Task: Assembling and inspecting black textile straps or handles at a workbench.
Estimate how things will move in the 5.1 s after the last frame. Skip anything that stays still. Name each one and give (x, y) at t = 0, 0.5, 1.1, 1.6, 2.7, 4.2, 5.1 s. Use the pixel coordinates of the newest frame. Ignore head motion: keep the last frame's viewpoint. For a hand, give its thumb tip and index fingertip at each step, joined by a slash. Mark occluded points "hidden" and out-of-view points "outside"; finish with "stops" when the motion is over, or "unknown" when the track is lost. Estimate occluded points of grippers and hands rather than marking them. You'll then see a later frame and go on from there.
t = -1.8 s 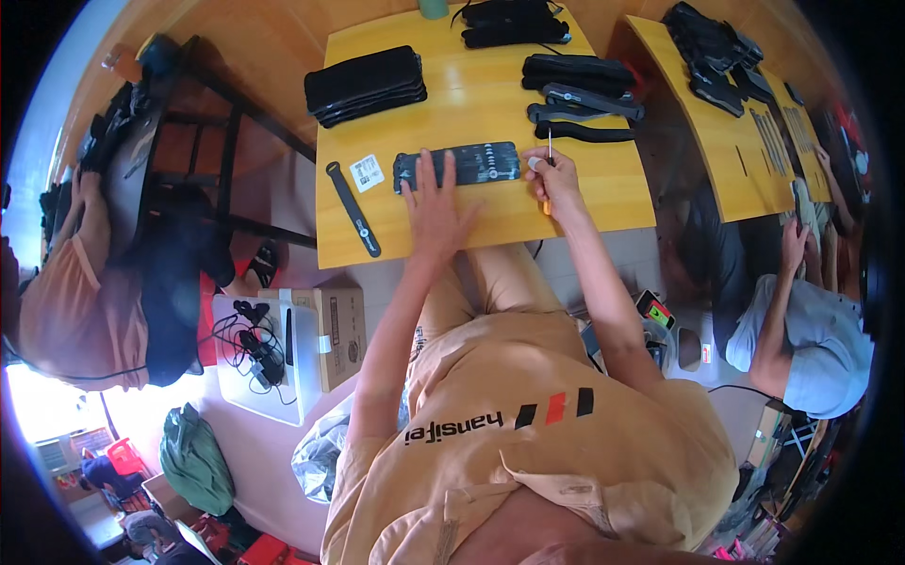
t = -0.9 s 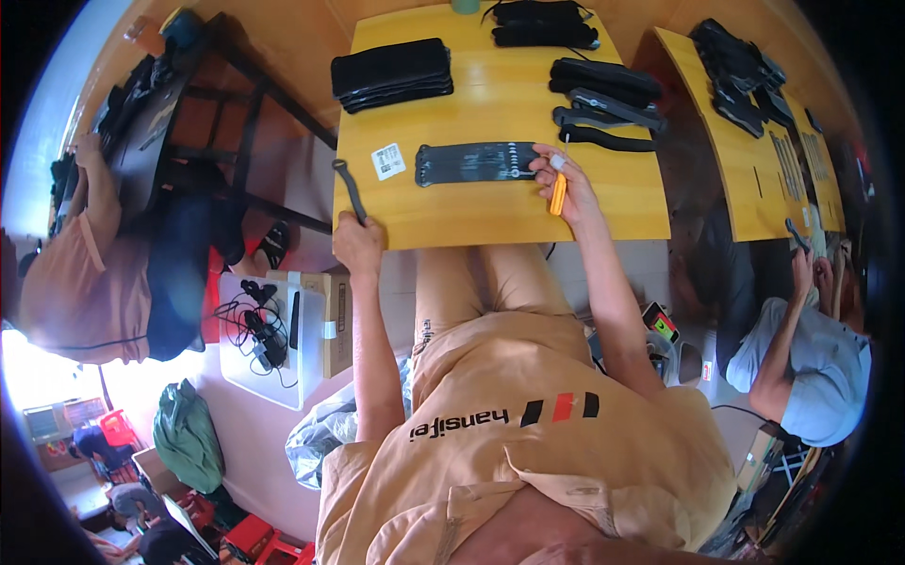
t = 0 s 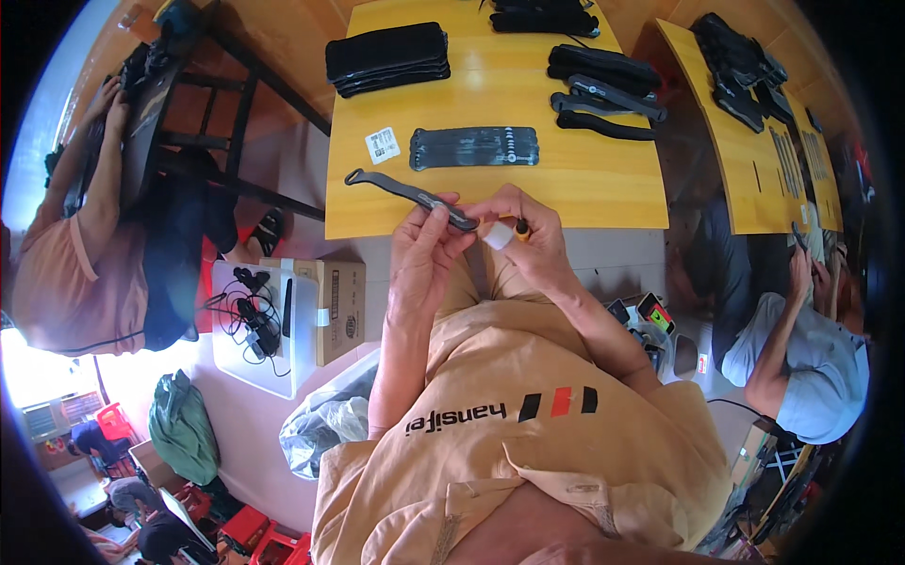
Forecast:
orange-handled screwdriver: (520, 227) (481, 228) (484, 235) (488, 241) (491, 237) hidden hidden
black strap with logo: (414, 195) (404, 191) (404, 191) (391, 190) (368, 206) (377, 187) (382, 188)
black strap with logo: (414, 195) (404, 191) (404, 191) (391, 190) (368, 206) (377, 187) (382, 188)
left hand: (437, 206)/(452, 196) (428, 203)/(444, 193) (432, 205)/(444, 195) (443, 211)/(442, 189) (451, 215)/(443, 194) (454, 227)/(456, 224) (445, 228)/(454, 228)
right hand: (487, 231)/(475, 215) (504, 250)/(477, 209) (512, 249)/(476, 210) (503, 255)/(470, 211) (500, 247)/(472, 217) (498, 249)/(461, 218) (505, 254)/(460, 220)

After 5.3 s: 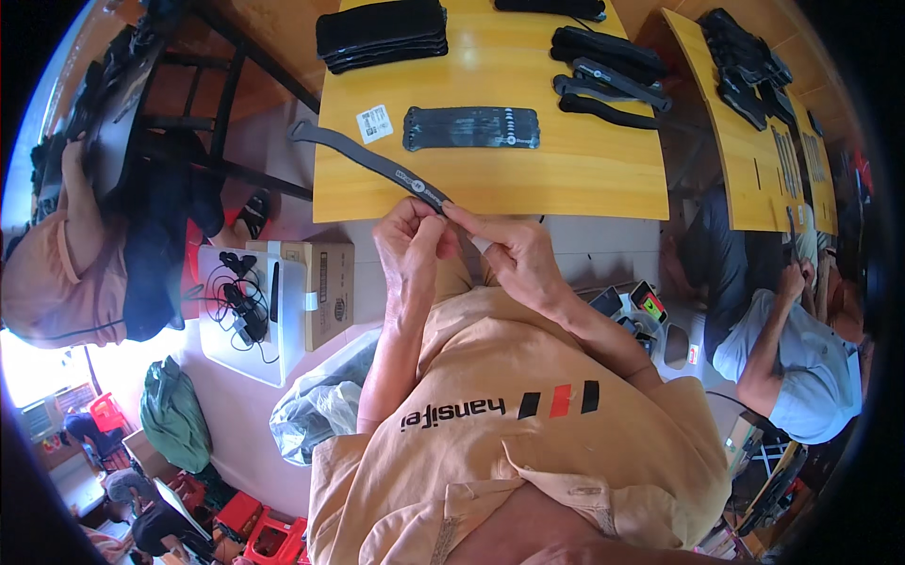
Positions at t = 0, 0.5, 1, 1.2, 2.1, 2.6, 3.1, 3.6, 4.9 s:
orange-handled screwdriver: hidden (472, 222) (499, 254) (465, 224) (459, 218) (461, 211) (466, 215) (465, 208) (505, 256)
black strap with logo: (376, 161) (382, 166) (382, 149) (374, 152) (376, 142) (374, 142) (358, 125) (370, 129) (389, 123)
black strap with logo: (376, 161) (382, 166) (382, 149) (374, 152) (376, 142) (374, 142) (358, 125) (370, 129) (389, 123)
left hand: (437, 213)/(443, 217) (436, 211)/(439, 215) (446, 206)/(445, 219) (439, 204)/(443, 221) (421, 197)/(427, 219) (424, 195)/(433, 213) stops
right hand: (502, 241)/(457, 207) (482, 238)/(452, 209) (474, 235)/(443, 210) (469, 235)/(446, 208) (473, 245)/(433, 200) (478, 246)/(438, 194) (472, 232)/(441, 194) (472, 231)/(443, 192) (490, 245)/(449, 204)

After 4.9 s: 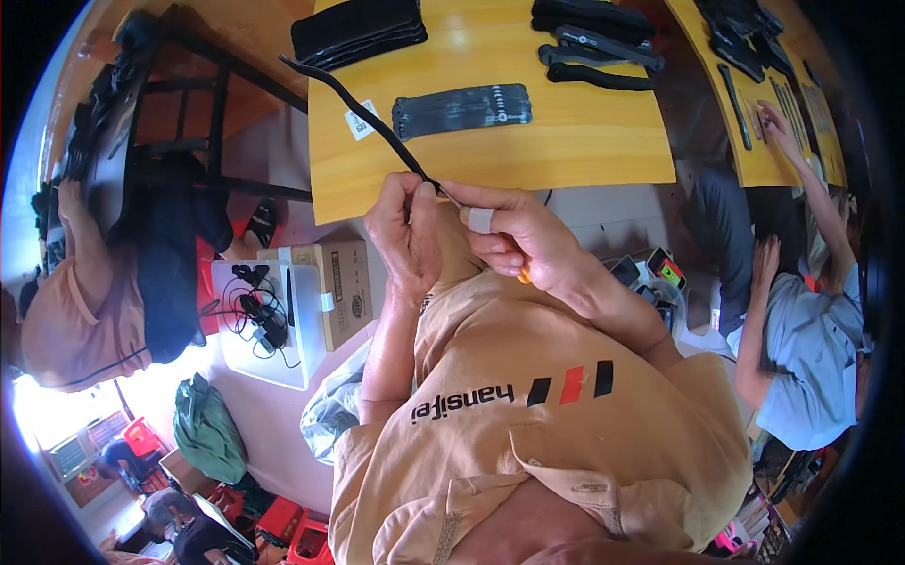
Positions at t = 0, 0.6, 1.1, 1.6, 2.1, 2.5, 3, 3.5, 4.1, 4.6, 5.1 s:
orange-handled screwdriver: (492, 240) (561, 111) (578, 106) (593, 101) stops
black strap with logo: (369, 117) (324, 197) (347, 158) (398, 141) (450, 170) (437, 169) (424, 164) (603, 108) (647, 126) (643, 147) (475, 137)
black strap with logo: (369, 117) (324, 197) (346, 158) (396, 141) (450, 171) (437, 170) (423, 164) (308, 216) (244, 145) (330, 163) (328, 168)
left hand: (420, 183)/(423, 192) (327, 209)/(337, 221) (374, 199)/(387, 212) (430, 212)/(435, 228) (449, 204)/(453, 218) (456, 195)/(457, 225) (444, 192)/(452, 217) (233, 235)/(237, 257) (250, 202)/(263, 197) (344, 206)/(347, 211) (450, 185)/(496, 194)
right hand: (489, 227)/(441, 191) (573, 134)/(554, 109) (570, 114)/(558, 92) (456, 227)/(455, 219) (481, 204)/(491, 226) (472, 205)/(481, 230) (460, 202)/(475, 227) (688, 93)/(694, 124) (749, 115)/(739, 129) (714, 143)/(703, 152) (576, 208)/(575, 197)

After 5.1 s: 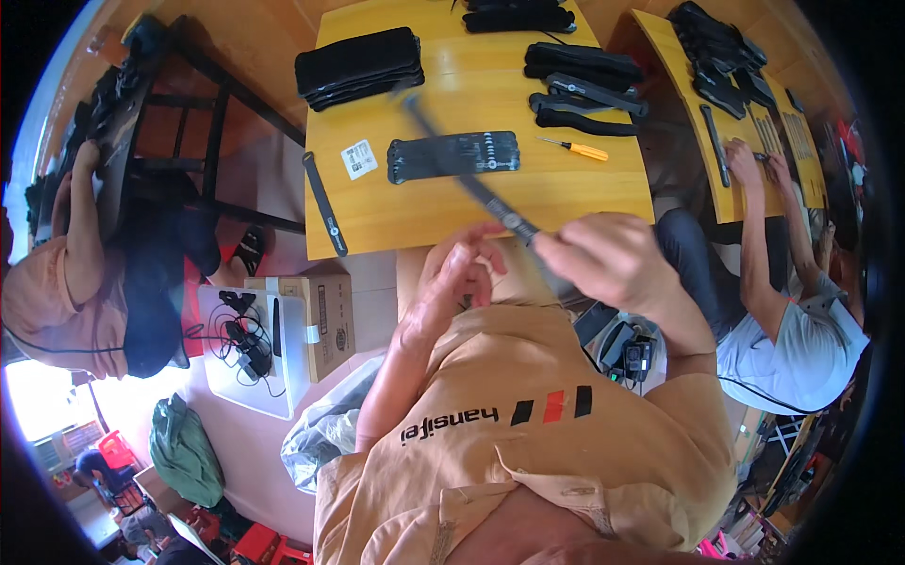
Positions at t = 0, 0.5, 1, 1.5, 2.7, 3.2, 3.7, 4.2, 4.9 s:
black strap with logo: (474, 184) (446, 215) (457, 200) (457, 175) stops
left hand: (447, 227)/(488, 236) (450, 209)/(465, 203) (391, 204)/(394, 195) (393, 180)/(391, 176) (395, 181)/(390, 178) (394, 181)/(390, 178) (394, 181)/(388, 179) (396, 178)/(386, 179) (427, 162)/(398, 127)
right hand: (563, 251)/(562, 242) (524, 230)/(519, 213) (536, 195)/(529, 189) (525, 179)/(522, 169) (525, 177)/(529, 168) (524, 177)/(527, 170) (524, 178)/(526, 171) (522, 177)/(524, 171) (492, 164)/(506, 129)

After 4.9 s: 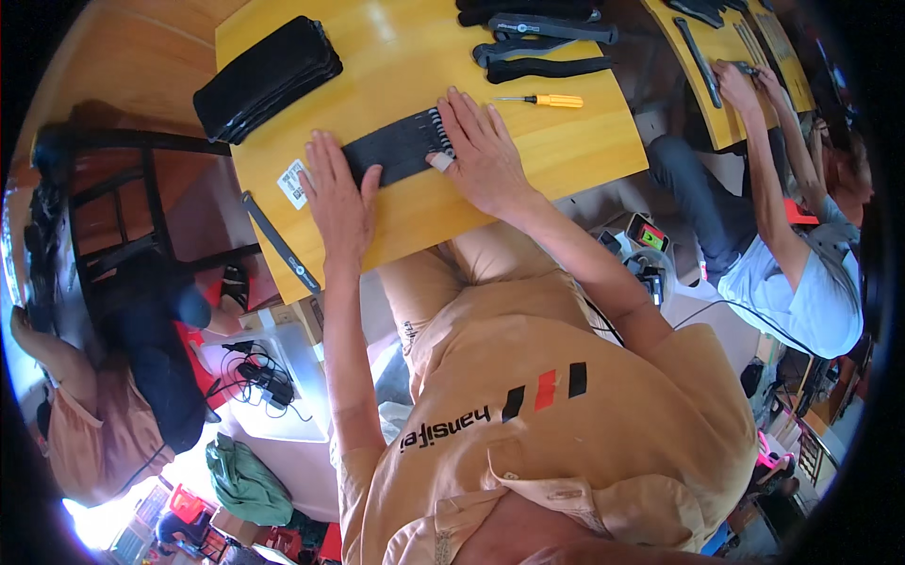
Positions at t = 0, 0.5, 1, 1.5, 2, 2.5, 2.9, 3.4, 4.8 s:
black strap with logo: (279, 244) (279, 244) (278, 245) (367, 247) (388, 230) (397, 217) (419, 205) (410, 178) (410, 176)
left hand: (370, 167)/(325, 138) (320, 193)/(276, 180) (300, 256)/(290, 258) (362, 245)/(361, 240) (315, 247)/(317, 237) (319, 245)/(321, 234) (349, 234)/(346, 226) (335, 204)/(336, 203) (340, 201)/(338, 204)
right hand: (445, 149)/(451, 104) (496, 130)/(495, 101) (511, 133)/(497, 118) (417, 246)/(405, 244) (475, 203)/(461, 203) (495, 177)/(480, 181) (503, 174)/(496, 168) (486, 159)/(483, 154) (486, 151)/(484, 147)

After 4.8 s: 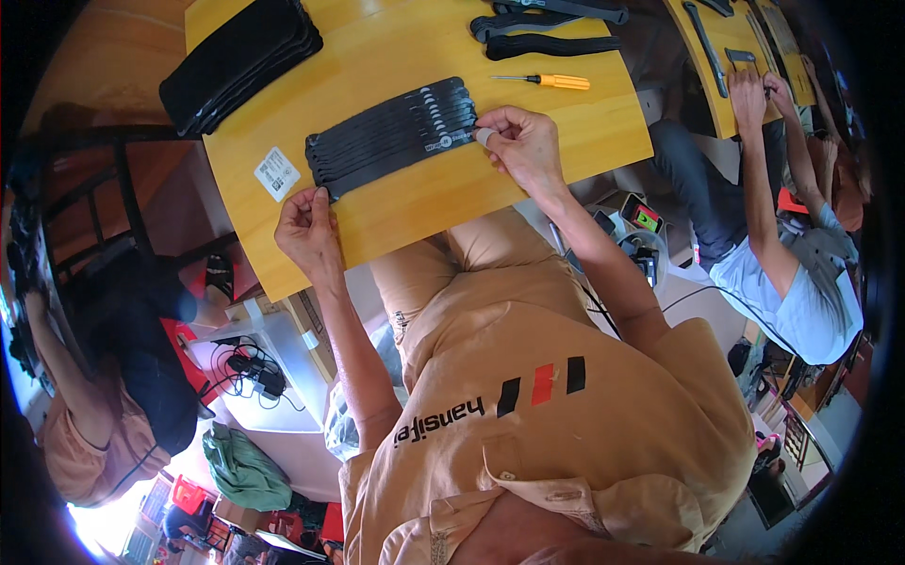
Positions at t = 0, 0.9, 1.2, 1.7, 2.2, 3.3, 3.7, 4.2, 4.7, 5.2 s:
sheet of overlapping black straps: (392, 137) (392, 137) (392, 137) (392, 137) (388, 133) (436, 170) (325, 287) (388, 254) (392, 268) (394, 265)
left hand: (322, 191)/(320, 194) (322, 189)/(321, 192) (321, 187)/(320, 192) (318, 184)/(315, 195) (298, 139)/(292, 160) (404, 134)/(384, 154) (203, 298)/(226, 298) (264, 280)/(288, 273) (266, 278)/(290, 255) (272, 279)/(300, 254)
right hand: (481, 133)/(478, 128) (479, 132)/(479, 127) (480, 131)/(479, 128) (480, 124)/(478, 120) (506, 117)/(501, 107) (510, 114)/(503, 103) (524, 96)/(501, 94) (496, 107)/(467, 151) (503, 129)/(479, 178) (507, 135)/(473, 168)

